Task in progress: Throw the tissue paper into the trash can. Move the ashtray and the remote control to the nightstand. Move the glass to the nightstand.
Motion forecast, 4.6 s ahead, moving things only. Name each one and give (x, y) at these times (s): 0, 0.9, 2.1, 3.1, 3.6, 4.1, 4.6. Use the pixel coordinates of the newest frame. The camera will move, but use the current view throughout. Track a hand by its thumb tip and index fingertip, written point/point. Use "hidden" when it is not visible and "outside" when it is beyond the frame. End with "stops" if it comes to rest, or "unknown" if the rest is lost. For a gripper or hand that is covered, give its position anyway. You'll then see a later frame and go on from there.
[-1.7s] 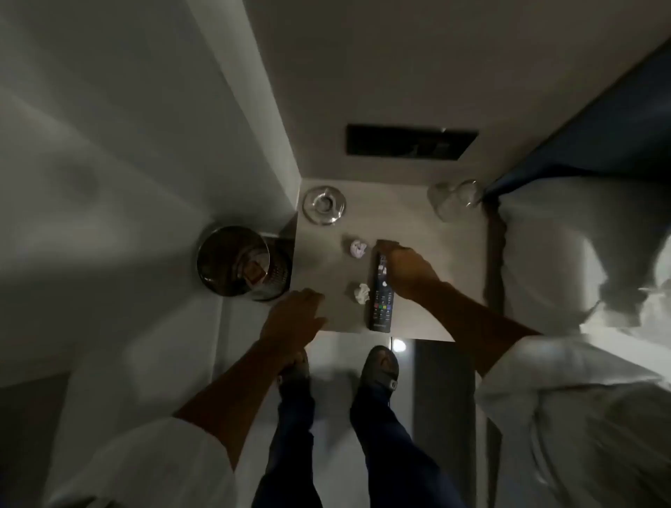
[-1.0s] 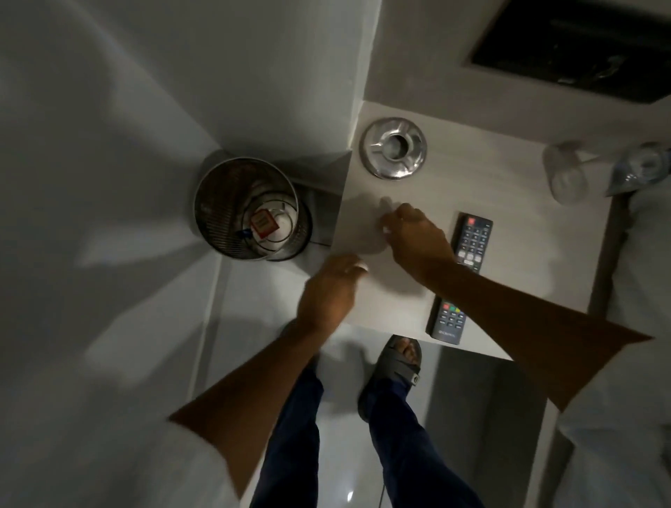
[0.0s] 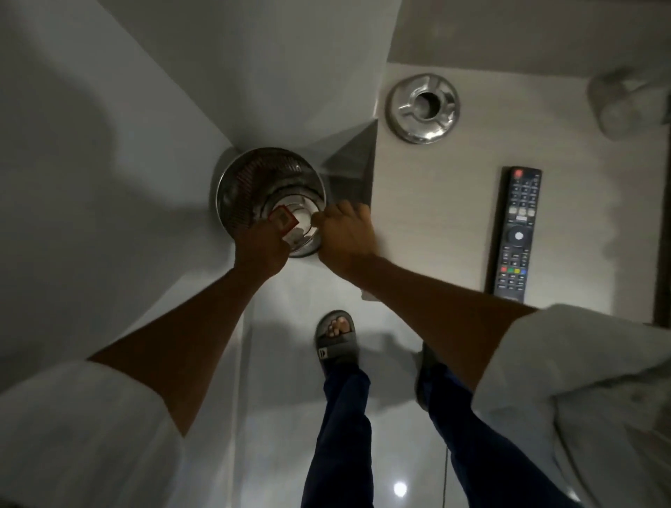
round metal ashtray: (423, 108) (433, 118) outside outside stops
black remote control: (517, 236) (532, 239) outside outside stops
clear drinking glass: (631, 103) (631, 103) (631, 103) (592, 139) outside outside outside
left hand: (284, 238)/(281, 238) (445, 150)/(435, 107) outside outside outside outside outside
right hand: (322, 239)/(315, 215) (522, 263)/(569, 235) outside outside outside outside outside

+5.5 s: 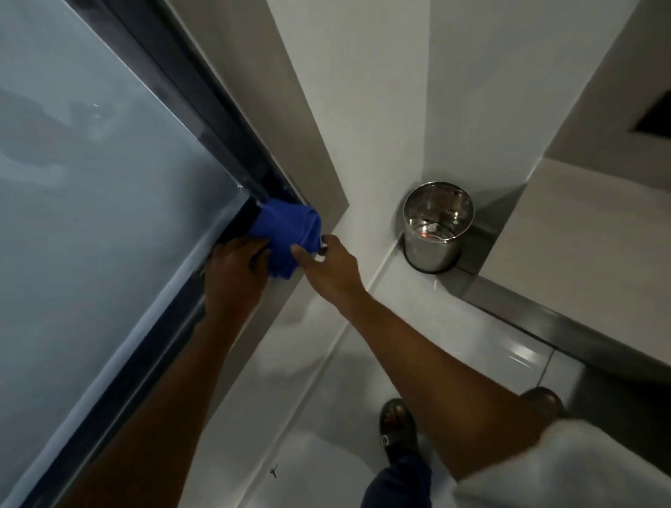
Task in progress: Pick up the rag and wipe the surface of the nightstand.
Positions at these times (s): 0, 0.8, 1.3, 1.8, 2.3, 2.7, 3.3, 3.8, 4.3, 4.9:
folded blue rag: (285, 236) (540, 276) (657, 310) outside (600, 288) outside outside outside (577, 183) (590, 287)
left hand: (260, 256)/(262, 250) (527, 274)/(522, 251) (604, 308)/(622, 282) (551, 266)/(547, 242) (544, 266)/(546, 240) (545, 266)/(547, 240) (546, 267)/(547, 240) (545, 269)/(546, 242) (546, 263)/(546, 239) (505, 275)/(500, 249)
right hand: (292, 244)/(316, 244) (556, 276)/(575, 263) outside (646, 313)/outside (572, 288)/(598, 274) outside (668, 304)/outside outside (556, 182)/(581, 169) (565, 288)/(590, 271)

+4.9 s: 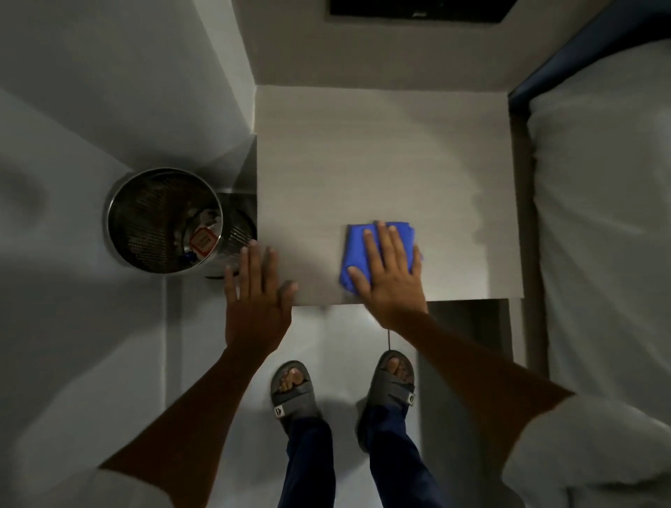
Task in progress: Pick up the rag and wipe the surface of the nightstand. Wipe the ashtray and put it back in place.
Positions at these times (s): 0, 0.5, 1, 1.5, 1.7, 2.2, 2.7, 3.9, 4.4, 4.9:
round metal ashtray: outside outside outside outside outside outside (613, 305) (311, 175) (305, 138) (301, 123)
folded blue rag: (377, 255) (425, 268) (403, 327) outside outside outside outside (404, 250) (454, 259) (592, 309)
left hand: (288, 285)/(266, 252) (319, 278)/(307, 251) (400, 319)/(393, 306) outside outside outside (625, 294)/(620, 271) (285, 178)/(303, 163) (289, 173)/(297, 127) (344, 216)/(349, 167)
right hand: (355, 270)/(371, 233) (406, 267)/(431, 243) (420, 340)/(434, 294) outside outside outside outside (415, 245)/(414, 237) (467, 261)/(462, 241) (592, 303)/(623, 285)

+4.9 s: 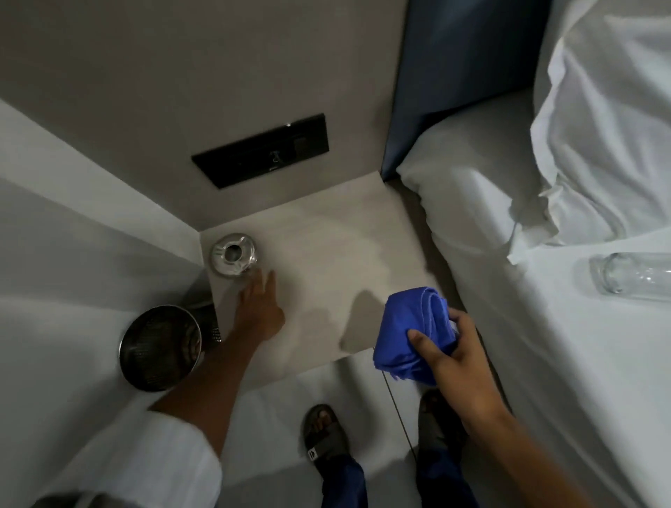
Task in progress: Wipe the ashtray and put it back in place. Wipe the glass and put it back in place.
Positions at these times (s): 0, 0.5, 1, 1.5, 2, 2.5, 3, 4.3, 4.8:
clear drinking glass: (637, 275) (637, 275) (670, 280) (619, 291) (415, 285) (330, 306) (293, 288) (361, 190) (353, 188)
folded blue rag: (414, 333) (426, 338) outside outside (538, 313) (397, 327) (341, 296) (475, 281) (563, 315)
left hand: (274, 306)/(268, 270) (360, 292)/(361, 284) outside outside/(657, 247) (474, 251)/(465, 267) (339, 281)/(366, 294) (279, 258)/(324, 272) (356, 194)/(365, 165) (549, 309)/(522, 268)
right hand: (411, 329)/(430, 309) (441, 334)/(439, 318) outside outside (537, 344)/(532, 286) (390, 367)/(389, 305) (350, 335)/(339, 272) (488, 272)/(486, 255) (581, 306)/(571, 298)

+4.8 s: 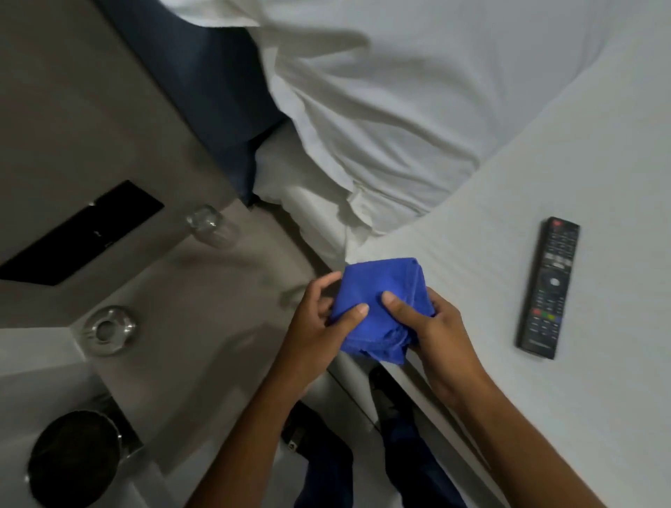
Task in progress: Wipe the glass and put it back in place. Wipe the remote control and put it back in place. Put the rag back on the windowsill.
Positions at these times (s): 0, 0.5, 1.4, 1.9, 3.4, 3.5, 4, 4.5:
black remote control: (549, 287) (571, 280) (346, 339) (176, 359) (211, 348) (215, 346) (213, 352) (213, 352)
folded blue rag: (381, 307) (639, 245) (330, 273) (223, 448) (267, 366) (274, 368) (218, 448) outside
left hand: (368, 307)/(346, 274) (589, 309)/(544, 268) (325, 319)/(357, 307) (165, 373)/(194, 345) (225, 345)/(200, 354) (230, 343)/(198, 352) (157, 495)/(200, 463) outside
right hand: (385, 298)/(385, 289) (641, 265)/(638, 232) (348, 314)/(315, 265) (253, 480)/(207, 442) (265, 356)/(262, 351) (275, 355)/(268, 354) (239, 411)/(240, 405) outside

